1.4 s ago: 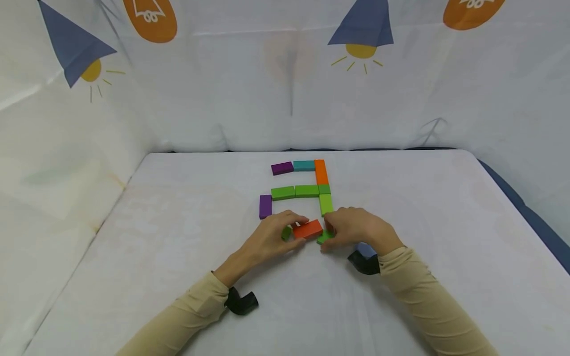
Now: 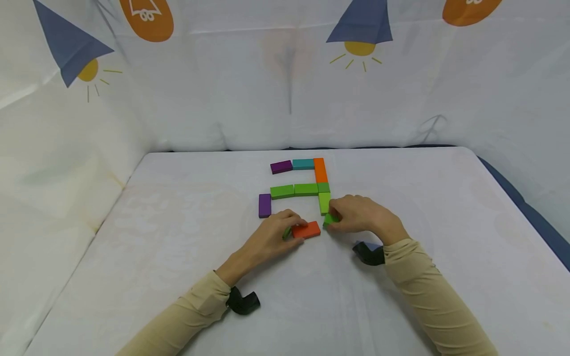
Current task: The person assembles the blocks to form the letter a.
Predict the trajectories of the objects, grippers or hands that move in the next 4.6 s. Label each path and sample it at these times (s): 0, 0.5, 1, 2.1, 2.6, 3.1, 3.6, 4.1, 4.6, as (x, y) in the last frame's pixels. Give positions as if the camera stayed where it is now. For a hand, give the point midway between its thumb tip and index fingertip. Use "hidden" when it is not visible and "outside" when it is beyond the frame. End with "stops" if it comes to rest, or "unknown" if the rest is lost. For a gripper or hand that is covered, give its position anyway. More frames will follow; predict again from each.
left hand: (306, 236) (305, 237) (306, 237) (306, 239) (296, 229) (267, 223) (272, 230) (273, 230) (271, 214)
right hand: (335, 227) (330, 224) (329, 224) (326, 219) (329, 209) (330, 220) (332, 224) stops

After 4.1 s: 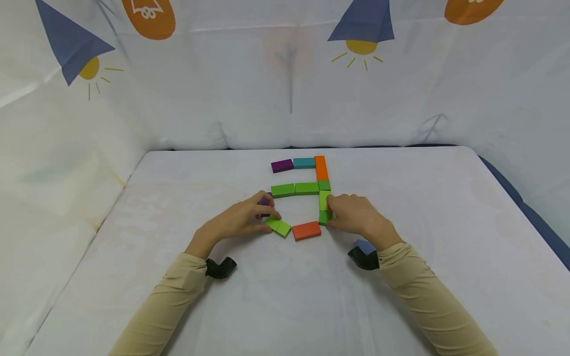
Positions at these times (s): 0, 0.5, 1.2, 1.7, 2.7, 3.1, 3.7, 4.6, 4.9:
left hand: (274, 228) (272, 213) (264, 206) (273, 200) (280, 167) stops
right hand: (333, 223) (333, 225) (333, 225) (332, 222) (308, 163) (310, 163) (310, 160) stops

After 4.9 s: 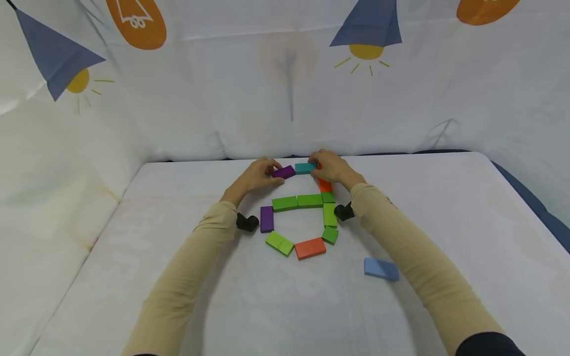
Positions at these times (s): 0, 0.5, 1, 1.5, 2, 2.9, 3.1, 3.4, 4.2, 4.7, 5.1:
left hand: (282, 175) (281, 173) (282, 172) (281, 172) (281, 172) (263, 185) (266, 194) (276, 221) (278, 246) (283, 236) (284, 217)
right hand: (311, 168) (311, 167) (310, 166) (310, 166) (310, 166) (377, 179) (377, 199) (379, 223) (373, 254) (372, 274) (375, 275)

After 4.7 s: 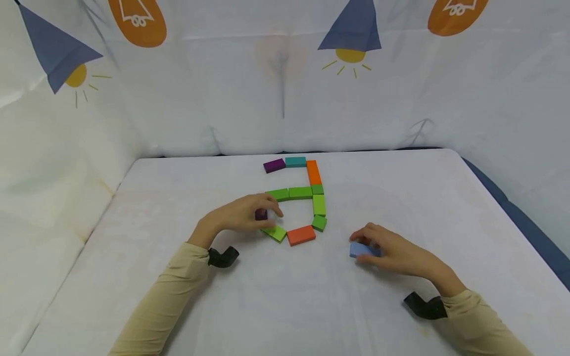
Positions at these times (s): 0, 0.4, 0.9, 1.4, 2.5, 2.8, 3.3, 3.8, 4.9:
light blue rectangular block: (365, 251) (366, 252) (364, 250) (361, 248) (351, 239) (348, 238) (346, 236) (343, 233) (339, 230)
left hand: (277, 224) (277, 207) (284, 210) (275, 204) (267, 201) (263, 200) (263, 206) stops
right hand: (357, 255) (360, 256) (360, 254) (358, 250) (347, 241) (346, 240) (343, 237) (339, 234) (335, 233)

